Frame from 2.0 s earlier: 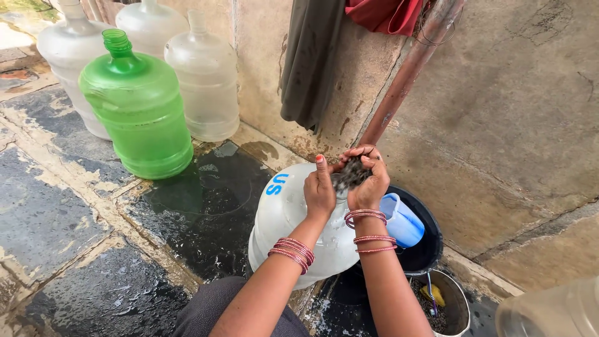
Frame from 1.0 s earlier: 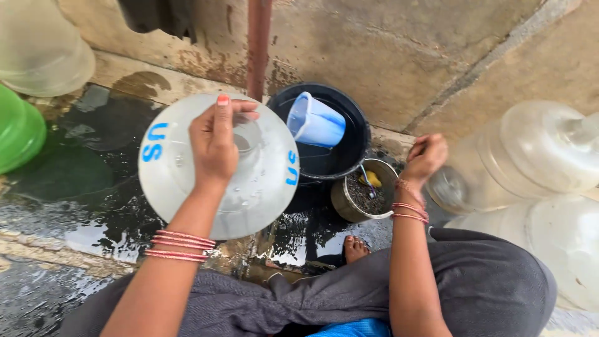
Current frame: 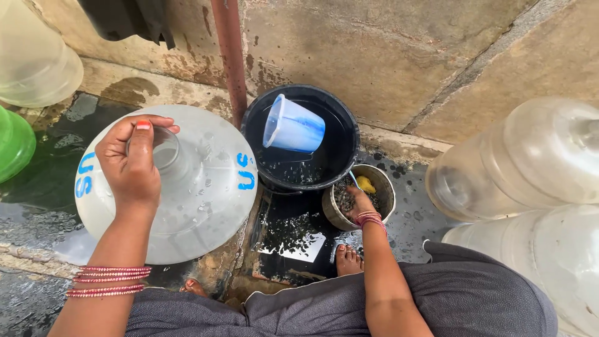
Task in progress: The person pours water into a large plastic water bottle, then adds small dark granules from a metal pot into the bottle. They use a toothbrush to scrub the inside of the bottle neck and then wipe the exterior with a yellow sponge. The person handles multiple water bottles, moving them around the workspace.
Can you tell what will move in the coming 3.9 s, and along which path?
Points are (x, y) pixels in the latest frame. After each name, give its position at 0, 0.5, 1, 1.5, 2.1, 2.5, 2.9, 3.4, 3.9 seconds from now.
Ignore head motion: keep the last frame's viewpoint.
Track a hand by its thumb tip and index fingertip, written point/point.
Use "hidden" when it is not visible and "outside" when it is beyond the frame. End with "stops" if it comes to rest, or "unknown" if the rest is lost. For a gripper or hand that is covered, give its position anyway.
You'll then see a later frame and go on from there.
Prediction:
clear water bottle with blue US lettering: (170, 185) (157, 194) (154, 202) (168, 205) (156, 215) (155, 213) (163, 210) (147, 200) (146, 192)
handful of dark granules: hidden (367, 203) (368, 202) (299, 138) (184, 115) (164, 122) hidden hidden hidden
left hand: (145, 124)/(165, 125) (135, 119)/(156, 123) (138, 124)/(158, 128) (133, 126)/(181, 126) (117, 118)/(181, 116) (117, 116)/(182, 113) (139, 118)/(193, 127) (144, 128)/(174, 133) (112, 132)/(139, 135)
right hand: (349, 186)/(343, 189) (370, 185)/(366, 187) (377, 190)/(373, 184) (309, 120)/(307, 113) (189, 83)/(175, 88) (165, 85)/(154, 108) (183, 80)/(173, 104) (397, 162)/(387, 167) (354, 179)/(362, 175)

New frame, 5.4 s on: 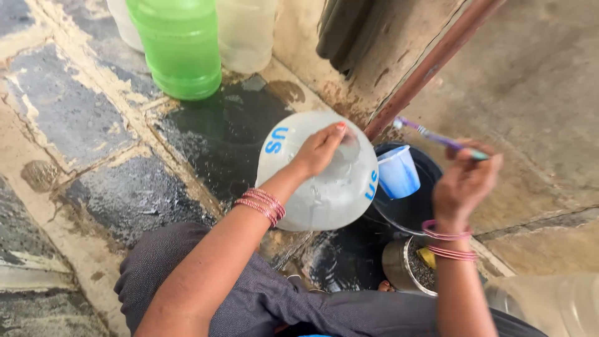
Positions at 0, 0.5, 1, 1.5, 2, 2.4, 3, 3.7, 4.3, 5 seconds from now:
clear water bottle with blue US lettering: (318, 176) (347, 205) (354, 183) (343, 183) (349, 180) (340, 182) stops
purple and teal toothbrush: (442, 139) (394, 201) (424, 195) (379, 174) (394, 164) (387, 169) (394, 171) (411, 176) (393, 177) (398, 181)
left hand: (340, 128)/(351, 134) (395, 220)/(391, 179) (370, 204)/(393, 180) (374, 198)/(381, 165) (388, 185)/(389, 163) (379, 185)/(379, 165) (373, 153)/(369, 153) (366, 154)/(367, 158) (367, 151)/(368, 158) (365, 148)/(368, 166)
right hand: (457, 149)/(456, 151) (397, 193)/(397, 187) (450, 174)/(444, 173) (377, 171)/(378, 165) (395, 155)/(398, 153) (388, 163)/(391, 162) (403, 158)/(403, 159) (424, 164)/(419, 166) (398, 165)/(399, 166) (408, 170)/(407, 168)

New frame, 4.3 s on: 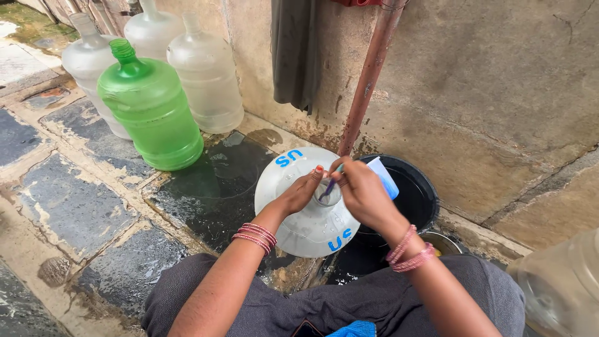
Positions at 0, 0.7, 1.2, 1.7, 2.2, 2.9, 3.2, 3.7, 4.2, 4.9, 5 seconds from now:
left hand: (320, 170)/(330, 176) (316, 168)/(331, 184) (316, 166)/(331, 183) (310, 175)/(326, 183) (337, 210)/(324, 178) (333, 217)/(332, 187) (332, 216)/(336, 188) (331, 217)/(337, 179) (332, 215)/(338, 187) (331, 215)/(336, 189) (331, 215)/(333, 192)
right hand: (333, 174)/(337, 174) (341, 175)/(341, 174) (342, 180)/(340, 176) (335, 192)/(327, 181) (342, 172)/(343, 171) (354, 174)/(353, 175) (335, 181)/(335, 180) (328, 179)/(331, 179) (330, 181)/(327, 178) (339, 179)/(339, 177) (349, 180)/(348, 179)

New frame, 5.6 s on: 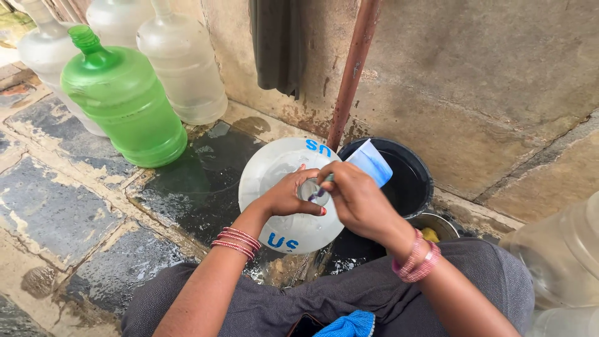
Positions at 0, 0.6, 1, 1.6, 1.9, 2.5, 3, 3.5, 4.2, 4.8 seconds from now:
clear water bottle with blue US lettering: (291, 197) (295, 189) (295, 190) (302, 190) (303, 192) (301, 190) (300, 190) (300, 192) (289, 195) (294, 197)
purple and teal toothbrush: (321, 190) (324, 182) (321, 179) (334, 172) (327, 178) (331, 177) (325, 182) (326, 183) (313, 186) (314, 186)
left hand: (322, 213)/(328, 183) (324, 196)/(312, 159) (312, 203)/(317, 160) (331, 206)/(329, 179) (330, 207)/(327, 183) (327, 207)/(326, 181) (328, 206)/(328, 180) (328, 208)/(328, 177) (323, 211)/(327, 168) (325, 211)/(329, 180)
right hand: (330, 187)/(326, 184) (326, 175)/(325, 171) (323, 171)/(323, 169) (340, 160)/(339, 161) (334, 165)/(334, 165) (340, 164)/(340, 165) (327, 175)/(327, 175) (328, 172)/(329, 174) (312, 180)/(320, 180) (314, 176)/(315, 174)

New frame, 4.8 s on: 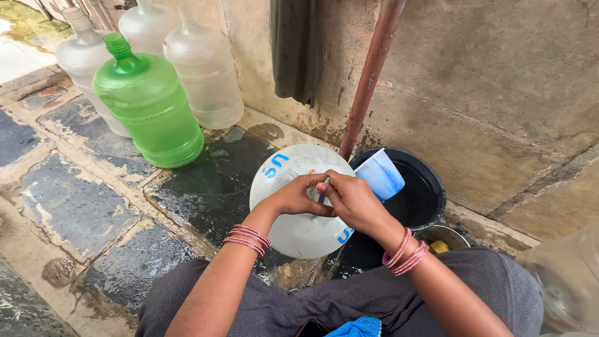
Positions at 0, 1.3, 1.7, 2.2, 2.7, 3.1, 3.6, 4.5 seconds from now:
purple and teal toothbrush: (323, 192) (327, 191) (320, 189) (327, 187) (333, 182) (341, 180) (341, 180) (335, 190)
left hand: (333, 217)/(337, 186) (329, 207)/(324, 173) (332, 216)/(337, 183) (336, 218)/(332, 192) (335, 212)/(330, 187) (334, 213)/(329, 189) (332, 213)/(329, 188) (337, 215)/(338, 188)
right hand: (323, 181)/(324, 180) (325, 183)/(327, 182) (316, 188)/(318, 185) (329, 177)/(333, 179) (338, 171)/(339, 172) (347, 176)/(346, 170) (349, 174)/(348, 172) (339, 184)/(339, 183)

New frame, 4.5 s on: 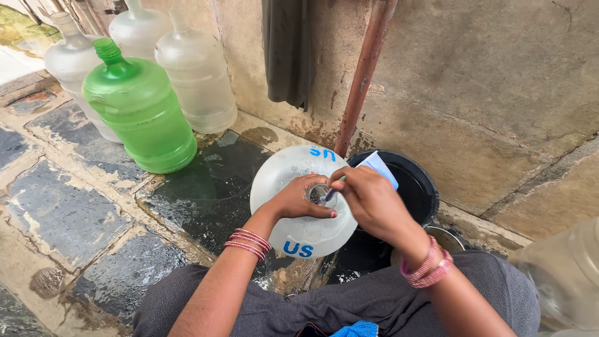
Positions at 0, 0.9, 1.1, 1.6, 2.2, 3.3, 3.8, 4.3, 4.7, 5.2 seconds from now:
purple and teal toothbrush: (332, 192) (327, 185) (326, 184) (323, 189) (324, 193) (328, 191) (328, 188) (339, 186) (348, 184) (350, 183)
left hand: (334, 218)/(335, 191) (333, 201)/(319, 169) (331, 207)/(325, 173) (338, 214)/(338, 183) (335, 213)/(333, 190) (334, 218)/(334, 193) (334, 218)/(339, 188) (347, 219)/(346, 196) (352, 215)/(345, 185) (352, 213)/(347, 185)
right hand: (336, 186)/(336, 185) (324, 180)/(326, 178) (323, 181)/(328, 180) (324, 180)/(329, 185) (323, 185)/(329, 187) (329, 181)/(331, 182) (326, 191)/(330, 190) (334, 199)/(334, 192) (353, 168)/(353, 179) (362, 166)/(351, 179)

